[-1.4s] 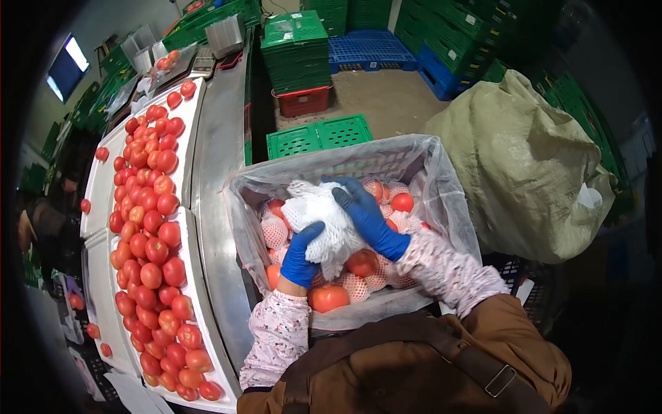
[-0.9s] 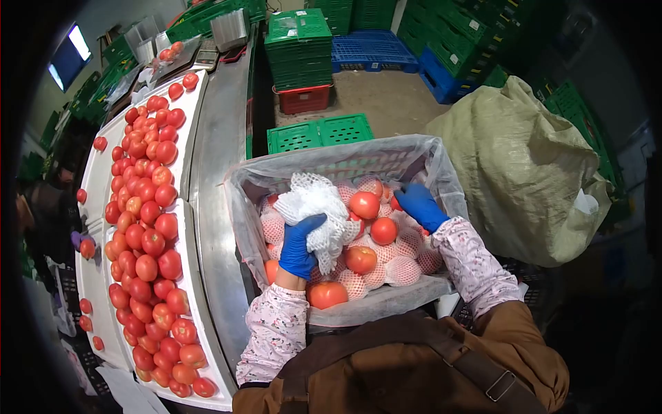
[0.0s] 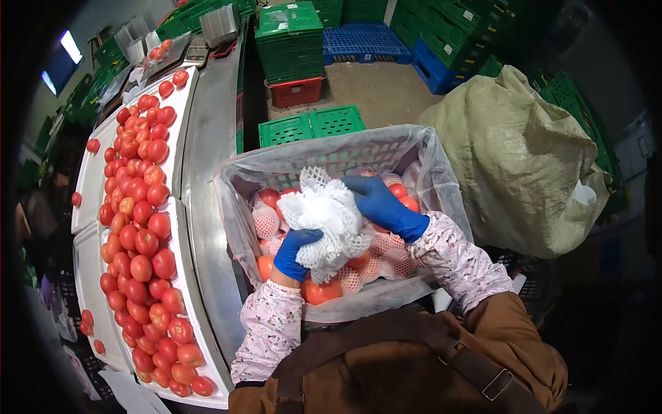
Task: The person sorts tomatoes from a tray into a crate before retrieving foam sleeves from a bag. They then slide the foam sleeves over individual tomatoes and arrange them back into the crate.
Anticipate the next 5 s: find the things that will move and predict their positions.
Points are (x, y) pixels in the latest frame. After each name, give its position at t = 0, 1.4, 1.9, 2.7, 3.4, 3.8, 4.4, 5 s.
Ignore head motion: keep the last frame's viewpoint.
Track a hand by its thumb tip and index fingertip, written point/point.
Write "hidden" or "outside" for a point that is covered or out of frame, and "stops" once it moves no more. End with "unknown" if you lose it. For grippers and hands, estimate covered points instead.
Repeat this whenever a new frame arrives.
bundle of white foam sleeves: (323, 219) (299, 210) (299, 209) (260, 206) (301, 214) (418, 197) (550, 125) (544, 145)
large pale green woven sack: (517, 164) (517, 164) (517, 164) (517, 164) (517, 164) (517, 164) (523, 176) (513, 168)
left hand: (320, 232)/(327, 209) (289, 209)/(299, 190) (288, 209)/(299, 188) (245, 208)/(251, 187) (300, 216)/(315, 209) (425, 238)/(415, 203) (577, 154)/(580, 147) (576, 130)/(590, 137)
right hand: (339, 196)/(331, 188) (450, 145)/(446, 142) (396, 269)/(389, 247) (403, 254)/(400, 250) (306, 242)/(301, 180) (447, 210)/(450, 177) (563, 140)/(565, 124) (519, 185)/(512, 163)

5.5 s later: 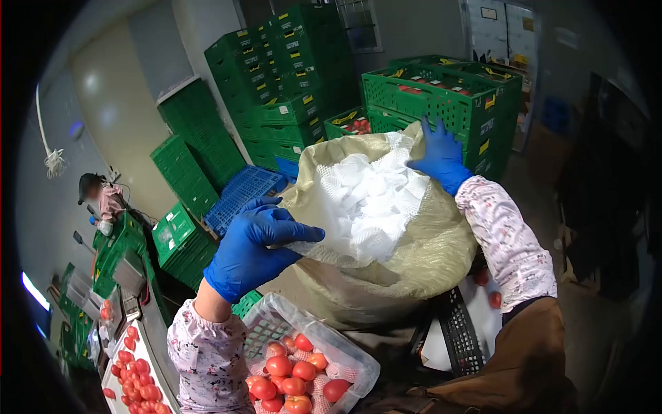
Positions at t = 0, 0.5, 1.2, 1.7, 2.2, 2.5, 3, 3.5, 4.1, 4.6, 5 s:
large pale green woven sack: (378, 228) (388, 229) (361, 233) stops
orange-red tomato: (277, 364) (277, 364) (277, 364) (256, 375) (240, 392) (263, 400) (487, 321) hidden hidden hidden hidden
large red tomato: hidden hidden (294, 384) (294, 384) (294, 384) (294, 384) (294, 384) (294, 384) (254, 391) (242, 403) (245, 408)
red tomato: hidden hidden (300, 372) (300, 372) hidden hidden hidden hidden hidden (298, 375) (265, 379)
left hand: (296, 251)/(321, 235) (301, 275)/(306, 261) (213, 375)/(215, 370) (243, 400)/(247, 396) (247, 404)/(223, 390) (266, 412)/(248, 391) (269, 403)/(270, 395) (238, 402)/(239, 396) (245, 407)/(233, 393) (236, 409)/(238, 393) (257, 411)/(241, 398)
right hand: (420, 146)/(429, 128) (516, 139)/(513, 138) (288, 376)/(278, 373) (252, 374)/(249, 367) (234, 375)/(234, 385) (261, 385)/(256, 388) (488, 318)/(494, 313) (298, 376)/(286, 371) (248, 380)/(249, 389) (299, 384)/(287, 366) (269, 398)/(253, 375)

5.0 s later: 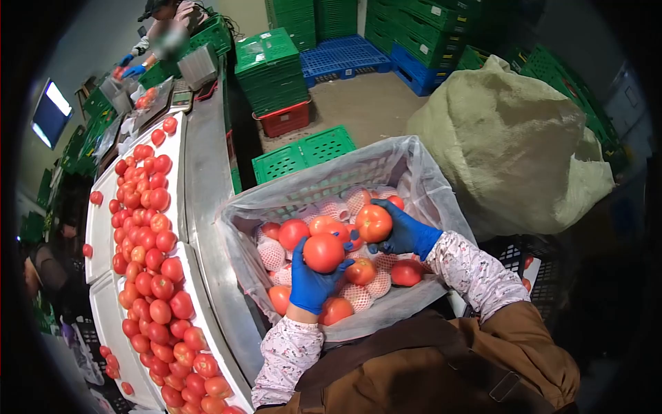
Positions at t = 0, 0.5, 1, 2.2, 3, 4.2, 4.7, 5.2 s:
large red tomato: (323, 253) (339, 276) (305, 271) (212, 372) (217, 373) (320, 337) (306, 346) (206, 381)
red tomato: (373, 224) (368, 231) (292, 238) (186, 360) hidden hidden hidden hidden
red tomato: (336, 233) (336, 233) (336, 233) (330, 228) (315, 241) (309, 299) (286, 312) (179, 367)
left hand: (346, 262)/(319, 238) (341, 259)/(354, 246) (278, 248)/(307, 229) (188, 369)/(193, 353) (197, 367)/(196, 357) (283, 303)/(321, 293) (269, 319)/(307, 306) (179, 380)/(185, 362)
right hand: (370, 250)/(365, 213) (377, 255)/(349, 205) (356, 225)/(348, 190) (335, 241)/(326, 214) (316, 265)/(305, 239) (315, 323)/(289, 281) (291, 332)/(267, 302) (276, 303)/(267, 298)

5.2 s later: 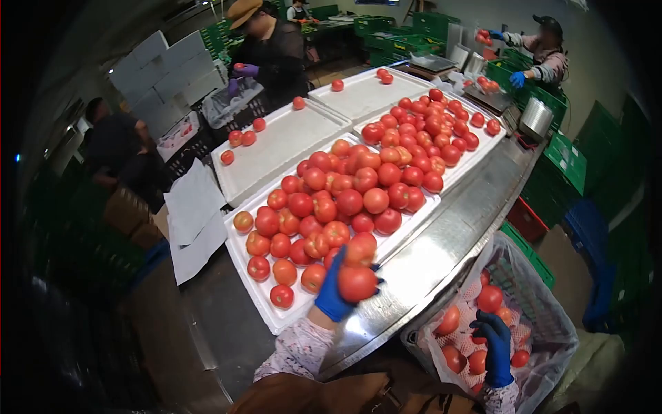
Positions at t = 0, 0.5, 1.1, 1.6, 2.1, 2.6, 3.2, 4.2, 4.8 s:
large red tomato: (357, 283) (257, 210) hidden hidden hidden hidden hidden hidden hidden
red tomato: (360, 249) (282, 217) hidden hidden hidden hidden hidden hidden hidden
red tomato: (483, 333) (483, 333) (483, 333) (485, 331) (533, 390) hidden hidden hidden hidden
red tomato with yellowish top: (501, 317) (501, 317) (501, 317) (501, 317) (501, 317) (506, 324) (513, 333) (514, 332) (517, 328)
left hand: (345, 253)/(370, 255) (275, 213)/(264, 200) (267, 152)/(275, 148) (495, 295)/(499, 296) (516, 336)/(523, 331) (501, 337)/(508, 331) (508, 345)/(512, 327) (520, 328)/(521, 321) (521, 333)/(523, 314)
right hand: (486, 326)/(480, 316) (495, 311)/(492, 303) (502, 338)/(506, 334) (477, 336)/(487, 323) (547, 380)/(537, 374) unknown

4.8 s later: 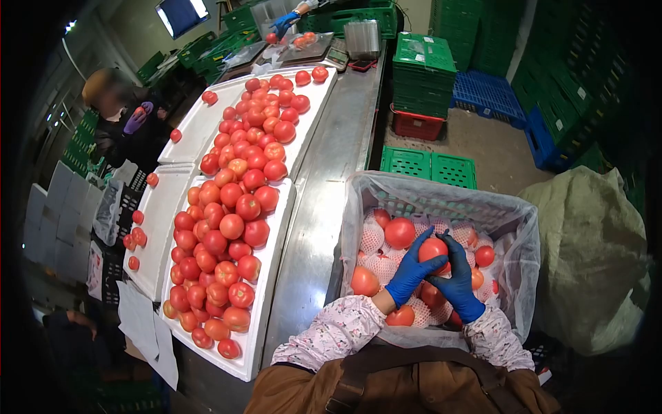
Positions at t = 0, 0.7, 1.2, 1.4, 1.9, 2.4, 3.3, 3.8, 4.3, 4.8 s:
red tomato with yellowish top: (433, 254) (403, 243) (410, 245) (409, 254) (412, 273) (425, 291) (247, 281) (226, 292) (180, 236) hidden
large orange-red tomato: (432, 294) (432, 294) (431, 293) (440, 281) (454, 261) (440, 266) (238, 243) (212, 259) (159, 224) (326, 223)
left hand: (441, 256)/(434, 232) (389, 228)/(405, 223) (398, 229)/(415, 232) (434, 263)/(423, 243) (415, 252)/(424, 250) (437, 258)/(447, 263) (215, 256)/(246, 249) (196, 269)/(222, 262) (154, 225)/(168, 219) (311, 226)/(331, 214)
right hand: (424, 276)/(444, 239) (443, 273)/(442, 257) (433, 307)/(430, 277) (449, 273)/(435, 267) (473, 246)/(455, 244) (463, 250)/(446, 263) (459, 251)/(449, 246) (454, 254)/(445, 248) (456, 254)/(447, 249) (428, 295)/(440, 249)

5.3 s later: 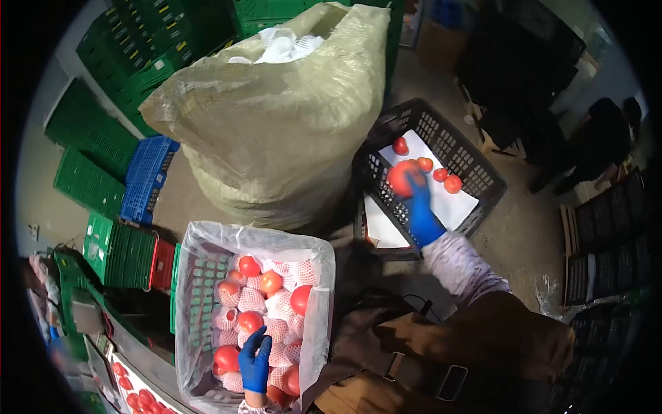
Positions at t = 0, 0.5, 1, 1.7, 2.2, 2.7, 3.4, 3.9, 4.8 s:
small orange-red tomato: (270, 282) (270, 282) (253, 293) (235, 370) (247, 376) (254, 379) (250, 366) (251, 373) (251, 381)
red tomato: (250, 322) (250, 322) (250, 322) (231, 319) (235, 338) (231, 355) (435, 175) hidden hidden
small red tomato: (249, 266) (249, 266) (249, 266) (249, 266) (249, 266) (249, 266) (249, 266) (240, 284) (220, 329)
left hand: (268, 340)/(262, 328) (245, 359)/(245, 349) (228, 368)/(232, 358) (218, 369)/(225, 356) (218, 368)/(219, 351) (219, 367)/(234, 350) (233, 363)/(244, 351) (244, 369)/(240, 361) (223, 371)/(235, 358)
right hand: (410, 180)/(409, 166) (261, 290)/(245, 287) (258, 298)/(250, 291) (209, 317)/(221, 328) (209, 330)/(222, 346) (234, 376)/(206, 356) (427, 168)/(423, 167) (240, 284)/(229, 280) (200, 327)/(207, 342)

